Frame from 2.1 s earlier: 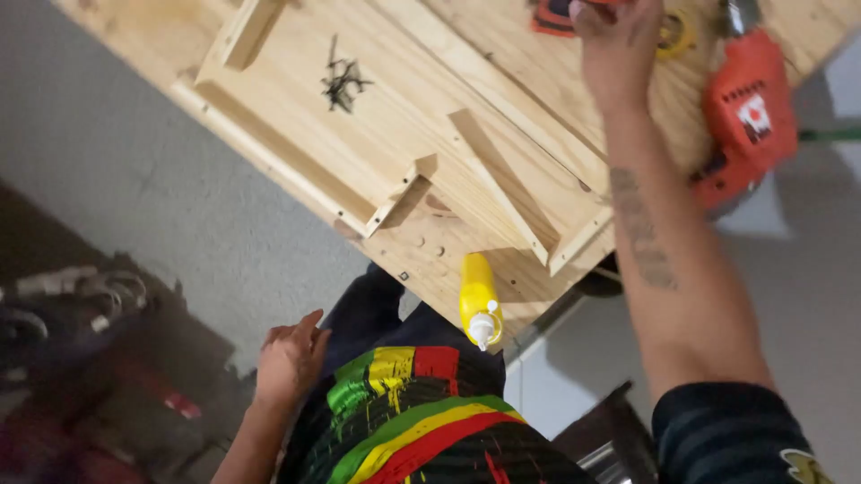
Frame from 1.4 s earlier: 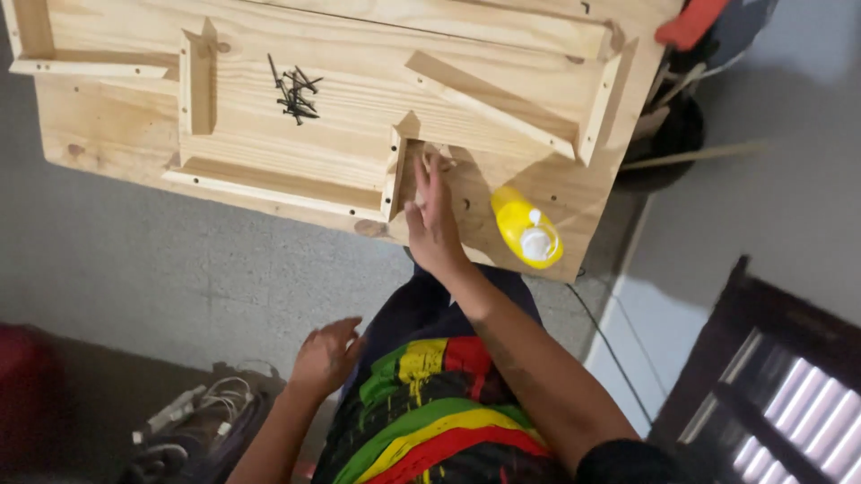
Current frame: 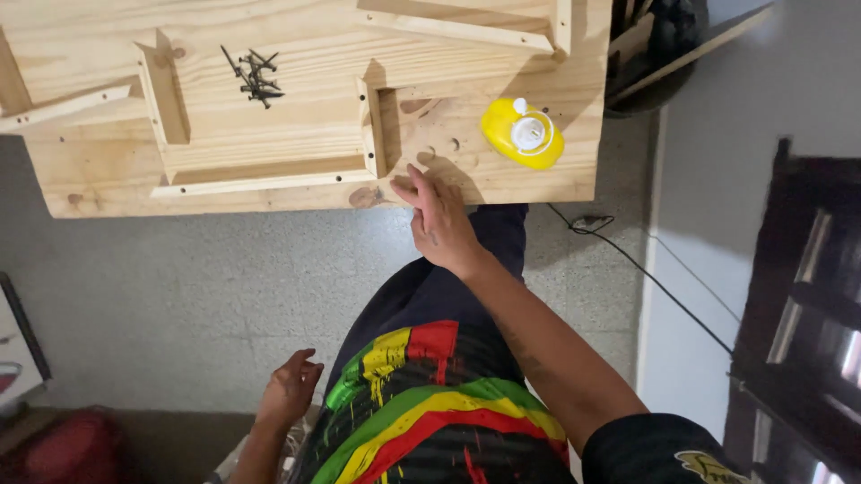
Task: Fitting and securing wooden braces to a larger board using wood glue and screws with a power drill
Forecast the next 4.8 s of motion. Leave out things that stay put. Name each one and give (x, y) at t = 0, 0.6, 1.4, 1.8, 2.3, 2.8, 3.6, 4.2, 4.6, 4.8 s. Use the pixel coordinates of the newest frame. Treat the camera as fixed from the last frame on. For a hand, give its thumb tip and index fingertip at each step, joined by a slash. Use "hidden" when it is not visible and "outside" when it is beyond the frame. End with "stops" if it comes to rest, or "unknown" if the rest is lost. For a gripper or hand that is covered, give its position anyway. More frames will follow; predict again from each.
long mitered wooden brace: (455, 28) (455, 28) (455, 28) (455, 28) (455, 28) (455, 28) (448, 30) (444, 46) stops
short mitered wooden brace: (562, 23) (562, 23) (562, 23) (562, 23) outside outside outside outside outside hidden
left hand: (317, 362)/(314, 353) (326, 373)/(323, 361) (384, 374)/(385, 370) (381, 358)/(383, 355) unknown
right hand: (422, 213)/(408, 170) (413, 249)/(402, 209) (592, 379)/(589, 370) (627, 106)/(628, 110) outside outside (548, 42)/(529, 16) (539, 44)/(521, 23) (544, 40)/(540, 18) (541, 38)/(534, 16)

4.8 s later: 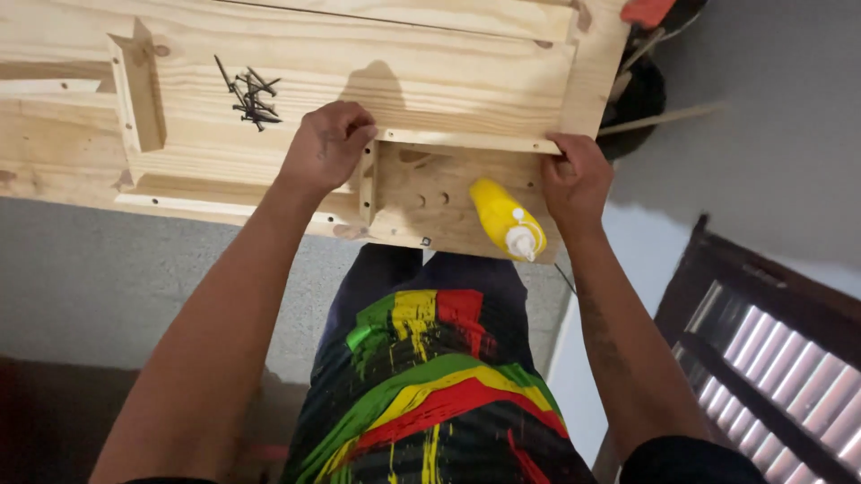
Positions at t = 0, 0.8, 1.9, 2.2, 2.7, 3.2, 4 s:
left hand: (371, 125)/(376, 125) (381, 130)/(376, 127) (374, 149)/(367, 133) (375, 152)/(368, 132) (376, 153)/(367, 134) (369, 147)/(363, 140) (370, 145)/(365, 135)
right hand: (548, 149)/(548, 134) (539, 150)/(545, 131) (538, 152)/(546, 131) (538, 151)/(546, 130) (538, 158)/(573, 132) (545, 158)/(582, 135) (544, 157)/(566, 150)

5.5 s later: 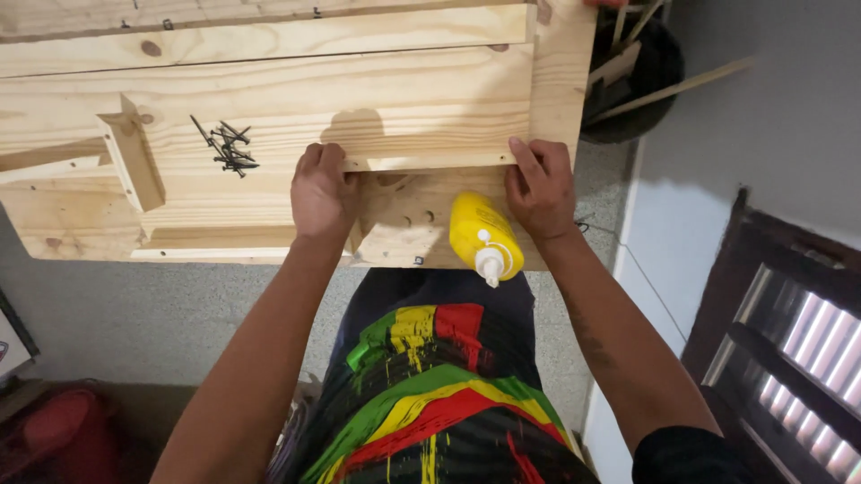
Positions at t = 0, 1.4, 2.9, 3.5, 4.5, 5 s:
long mitered wooden brace: (429, 159) (433, 154) (280, 234) (282, 227) (282, 234) (297, 228)
yellow glue bottle: (484, 238) (484, 238) (382, 219) (378, 217) (402, 222) (419, 224)
left hand: (349, 178)/(338, 166) (414, 166)/(411, 158) (282, 278)/(278, 272) (286, 275)/(282, 271) (290, 279)/(285, 277) (305, 277)/(299, 274)
right hand: (518, 159)/(513, 138) (519, 252)/(530, 196) (336, 238)/(375, 212) (330, 232)/(369, 208) (357, 235)/(393, 206) (375, 231)/(407, 205)

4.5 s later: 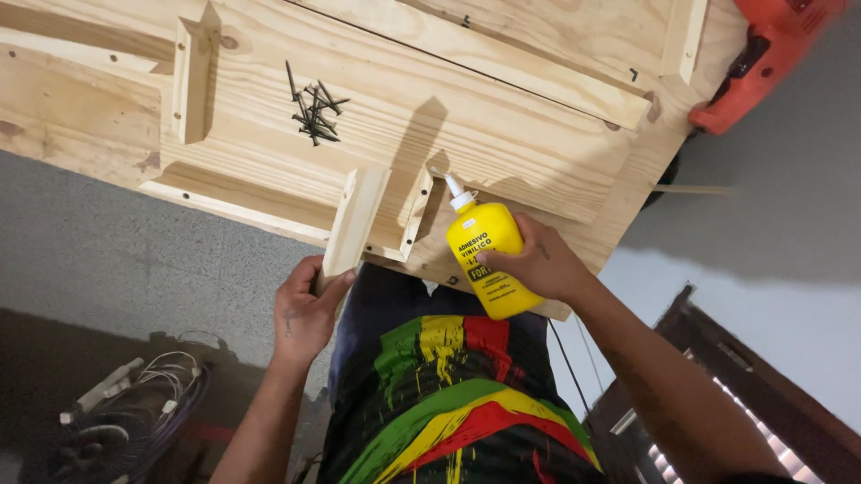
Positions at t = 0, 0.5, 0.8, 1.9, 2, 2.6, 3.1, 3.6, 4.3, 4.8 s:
long mitered wooden brace: (354, 225) (367, 222) (384, 219) (436, 217) (442, 216) (464, 220) (474, 226) (463, 231) (416, 323) (522, 227)
yellow glue bottle: (494, 257) (511, 263) (527, 267) (589, 287) (595, 289) (625, 304) (631, 313) (651, 290) (695, 20) (707, 33)
left hand: (351, 274)/(342, 269) (364, 275)/(354, 269) (378, 270)/(368, 263) (424, 266)/(416, 257) (430, 266)/(421, 258) (450, 270)/(441, 263) (460, 276)/(450, 266) (444, 280)/(432, 267) (413, 360)/(405, 349) (479, 226)/(493, 217)
right hand: (467, 262)/(488, 238) (485, 263)/(503, 242) (506, 269)/(521, 250) (574, 288)/(581, 269) (579, 289)/(586, 271) (612, 302)/(616, 288) (619, 313)/(623, 297) (632, 308)/(665, 283) (650, 51)/outside (710, 178)/(701, 162)

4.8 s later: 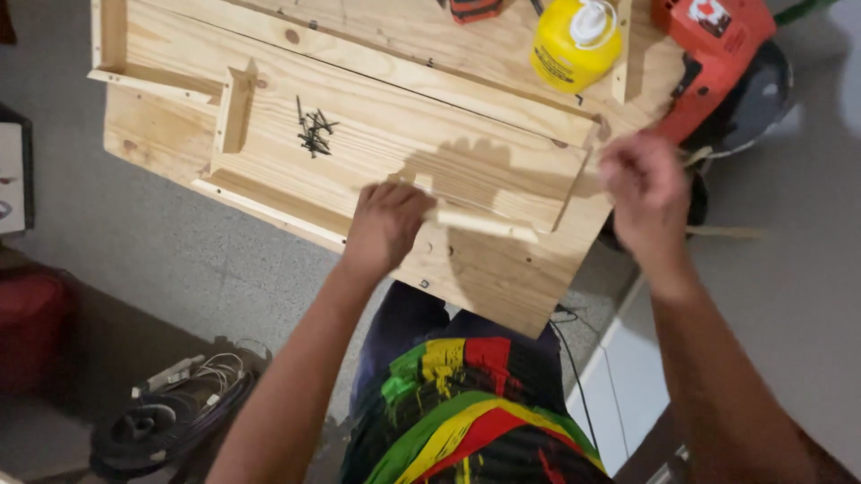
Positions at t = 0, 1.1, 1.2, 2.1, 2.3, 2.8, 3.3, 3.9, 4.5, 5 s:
long mitered wooden brace: (460, 219) (469, 202) (468, 203) (477, 206) (475, 204) (474, 205) (479, 206) stops
left hand: (421, 215)/(432, 207) (395, 180)/(403, 174) (394, 182)/(403, 176) (395, 187)/(404, 174) (394, 186)/(402, 180) (394, 185)/(397, 185) (405, 185)/(413, 182) (395, 180)/(413, 174) (394, 184)/(412, 180) (388, 192)/(416, 176)
right hand: (603, 167)/(607, 157) (538, 228)/(542, 214) (536, 229)/(540, 215) (548, 238)/(553, 223) (556, 237)/(553, 228) (554, 238)/(551, 231) stops

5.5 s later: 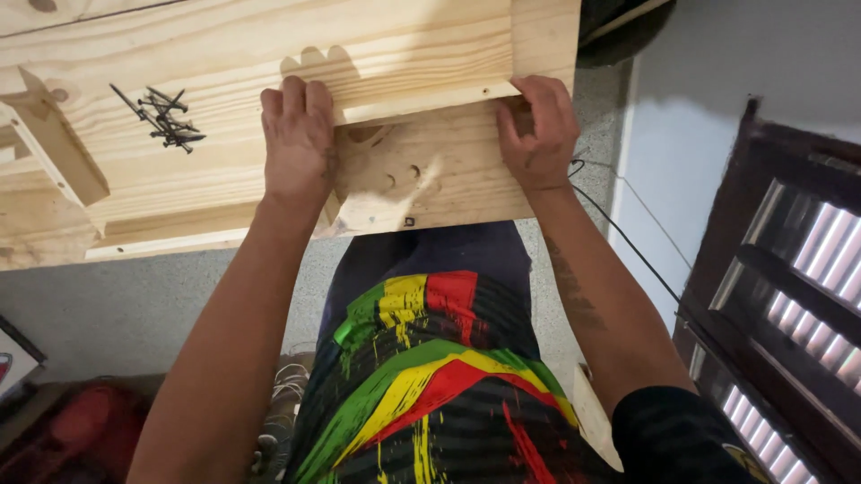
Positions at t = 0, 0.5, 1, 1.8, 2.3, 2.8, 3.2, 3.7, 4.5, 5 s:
long mitered wooden brace: (417, 98) (417, 99) (417, 101) (407, 108) (407, 107) (407, 106) (405, 105) (405, 109) (407, 100) (403, 110)
orange corded power drill: hidden hidden hidden hidden hidden hidden outside outside outside (677, 236)
left hand: (305, 134)/(318, 114) (299, 132)/(319, 111) (304, 130)/(316, 106) (417, 101)/(433, 85) (439, 110)/(431, 97) (438, 111)/(431, 100) (439, 102)/(434, 95) (426, 103)/(438, 85) (434, 102)/(443, 83) (436, 103)/(447, 86)
right hand: (503, 98)/(513, 82) (510, 94)/(509, 82) (514, 97)/(511, 82) (516, 93)/(517, 81) (507, 97)/(529, 84) (517, 92)/(525, 82) outside outside outside (706, 325)/(772, 196)

